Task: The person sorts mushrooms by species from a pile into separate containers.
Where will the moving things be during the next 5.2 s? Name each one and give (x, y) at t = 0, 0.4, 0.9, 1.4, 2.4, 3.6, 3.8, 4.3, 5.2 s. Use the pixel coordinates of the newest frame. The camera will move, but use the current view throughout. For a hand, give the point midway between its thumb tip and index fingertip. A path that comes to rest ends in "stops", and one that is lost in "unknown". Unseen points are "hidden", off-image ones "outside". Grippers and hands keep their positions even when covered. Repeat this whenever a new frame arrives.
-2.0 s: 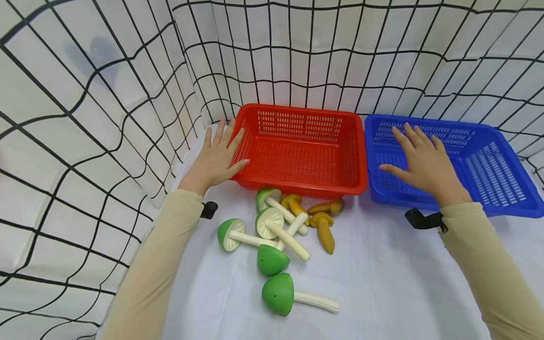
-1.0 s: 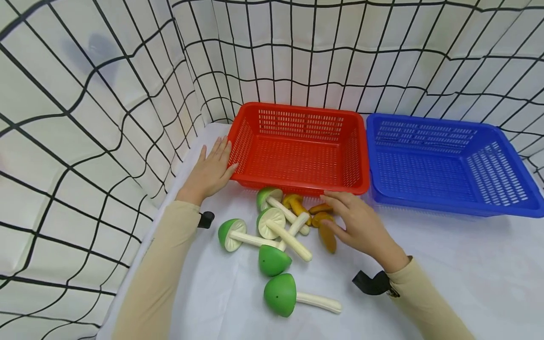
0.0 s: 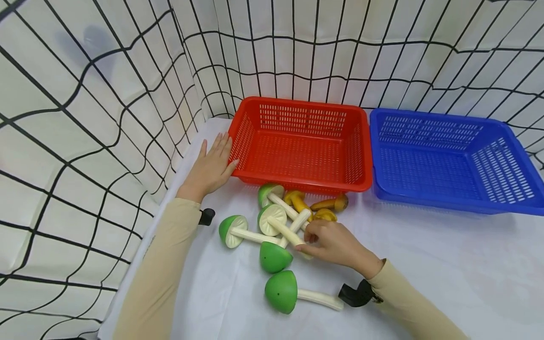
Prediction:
green-capped toy mushroom with white stem: (281, 228) (282, 227) (281, 226) (281, 220) (285, 199) (307, 159) (308, 156) (306, 151) (297, 164)
right hand: (291, 247) (288, 246) (287, 242) (291, 234) (301, 213) (322, 174) (322, 170) (319, 162) (307, 166)

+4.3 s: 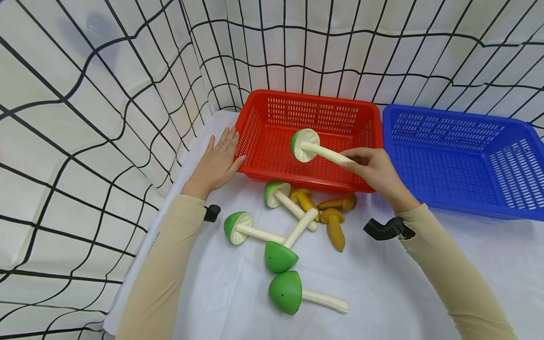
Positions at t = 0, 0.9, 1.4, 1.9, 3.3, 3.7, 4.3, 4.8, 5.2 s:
green-capped toy mushroom with white stem: (316, 149) (306, 162) (306, 170) (315, 166) stops
right hand: (329, 160) (316, 164) (317, 168) (325, 165) (325, 245) (313, 276) (306, 293) (304, 297) (302, 290)

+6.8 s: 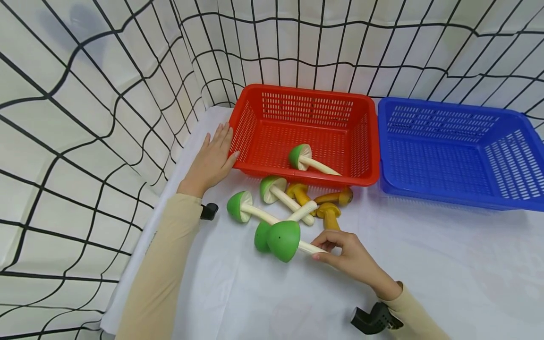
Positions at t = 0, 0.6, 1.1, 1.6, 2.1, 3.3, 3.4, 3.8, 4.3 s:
green-capped toy mushroom with white stem: (296, 244) (307, 233) (315, 221) (330, 208) (345, 188) (339, 156) (338, 153) (333, 147) (329, 142)
right hand: (301, 252) (313, 240) (321, 232) (334, 218) (349, 200) (346, 164) (345, 161) (341, 153) (336, 147)

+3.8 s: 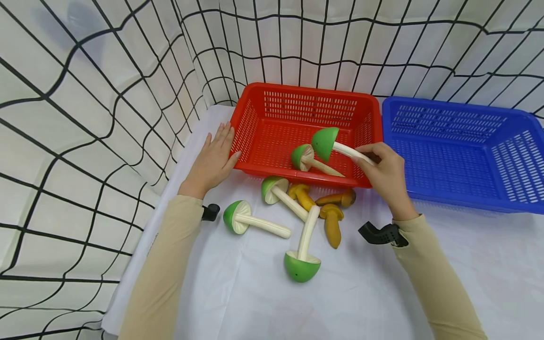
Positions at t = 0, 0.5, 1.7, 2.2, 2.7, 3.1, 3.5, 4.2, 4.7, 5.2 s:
green-capped toy mushroom with white stem: (336, 147) (332, 142) (313, 149) (316, 162) stops
right hand: (344, 154) (339, 148) (317, 153) (322, 151) (327, 162) (326, 180) (324, 193) (309, 215) (304, 221) (302, 220)

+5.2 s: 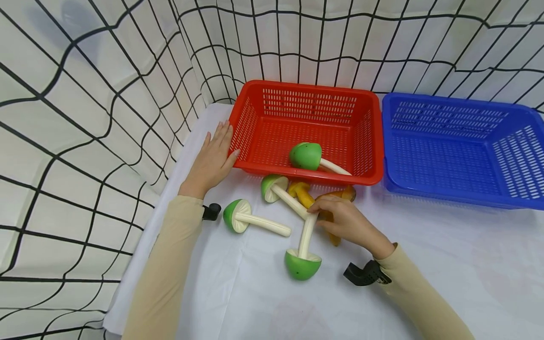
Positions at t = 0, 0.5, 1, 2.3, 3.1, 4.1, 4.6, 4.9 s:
green-capped toy mushroom with curved white stem: (303, 249) (303, 250) (296, 247) (289, 246) (290, 246) (296, 210) (302, 195) (307, 185)
right hand: (302, 218) (301, 220) (296, 219) (301, 233) (301, 235) (315, 209) (323, 197) (328, 188)

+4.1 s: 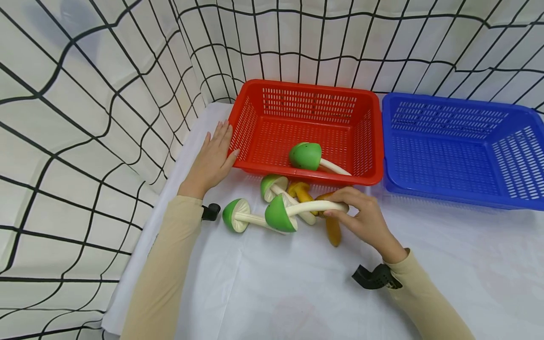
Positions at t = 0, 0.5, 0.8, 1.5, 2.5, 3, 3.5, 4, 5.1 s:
green-capped toy mushroom with curved white stem: (296, 210) (302, 195) (307, 185) (312, 159) (323, 128) (318, 132) (316, 134) (304, 144) (306, 157)
right hand: (315, 209) (323, 197) (328, 188) (332, 165) (338, 138) (335, 140) (330, 139) (320, 150) (319, 154)

